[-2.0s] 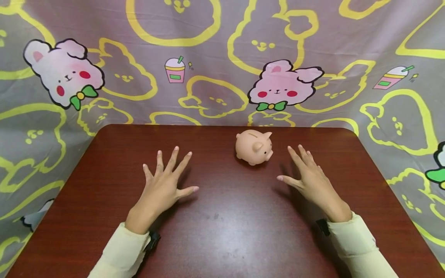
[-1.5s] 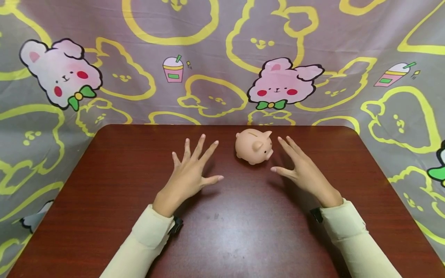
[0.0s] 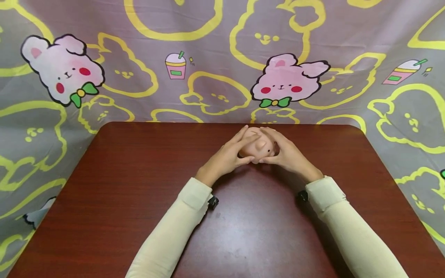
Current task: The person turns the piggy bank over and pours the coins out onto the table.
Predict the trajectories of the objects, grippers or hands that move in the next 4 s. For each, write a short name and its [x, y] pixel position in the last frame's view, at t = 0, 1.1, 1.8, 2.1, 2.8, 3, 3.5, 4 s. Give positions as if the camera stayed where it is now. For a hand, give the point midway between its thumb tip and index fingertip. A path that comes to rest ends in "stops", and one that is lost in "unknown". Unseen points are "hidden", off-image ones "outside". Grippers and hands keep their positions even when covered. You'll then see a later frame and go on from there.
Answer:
left hand: [256, 147] [261, 149] [259, 156] [258, 155] [254, 150] [253, 148] [251, 145] [253, 144]

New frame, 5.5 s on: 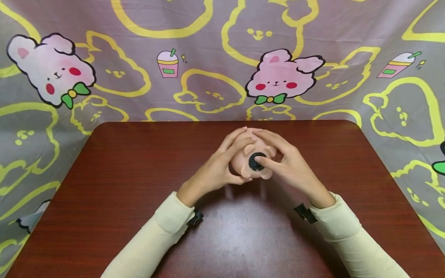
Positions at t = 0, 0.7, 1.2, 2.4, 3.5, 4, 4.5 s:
right hand: [254, 146] [256, 150] [254, 156] [251, 159] [252, 159] stops

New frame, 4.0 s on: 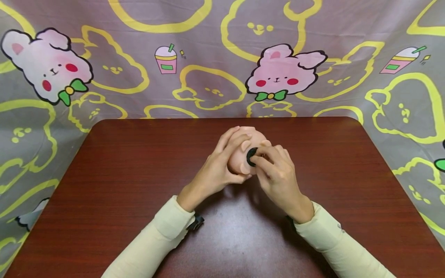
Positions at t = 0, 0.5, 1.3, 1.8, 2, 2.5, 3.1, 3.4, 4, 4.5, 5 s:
round black plug: [254, 157] [254, 157] [253, 159] [259, 161] [262, 161] [286, 156] [309, 159] [311, 162] [318, 162] stops
right hand: [253, 159] [254, 159] [254, 160] [259, 162] [264, 160] [288, 157] [311, 160] [314, 161] [319, 160] stops

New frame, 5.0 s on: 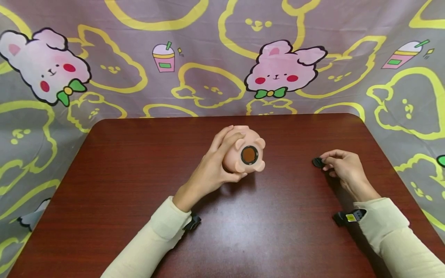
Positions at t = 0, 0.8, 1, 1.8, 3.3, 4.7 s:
pink piggy bank: [244, 151] [245, 152] [245, 152] [250, 156] [247, 159] [247, 158]
right hand: [321, 158] [307, 151] [293, 149] [259, 145] [252, 158] [249, 154]

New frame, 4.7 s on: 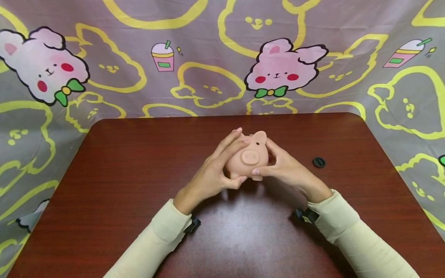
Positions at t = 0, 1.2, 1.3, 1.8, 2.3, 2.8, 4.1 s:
pink piggy bank: [248, 158] [246, 158] [245, 157] [246, 156] [244, 152] [244, 152] [245, 148]

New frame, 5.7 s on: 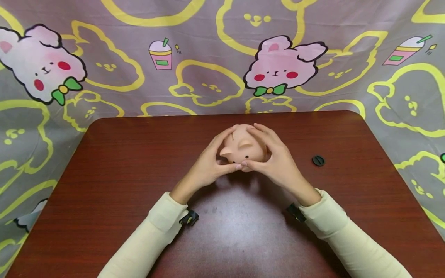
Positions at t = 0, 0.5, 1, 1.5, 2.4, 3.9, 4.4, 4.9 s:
right hand: [244, 146] [248, 142] [253, 139] [253, 144] [251, 137] [247, 149] [251, 142] [251, 142]

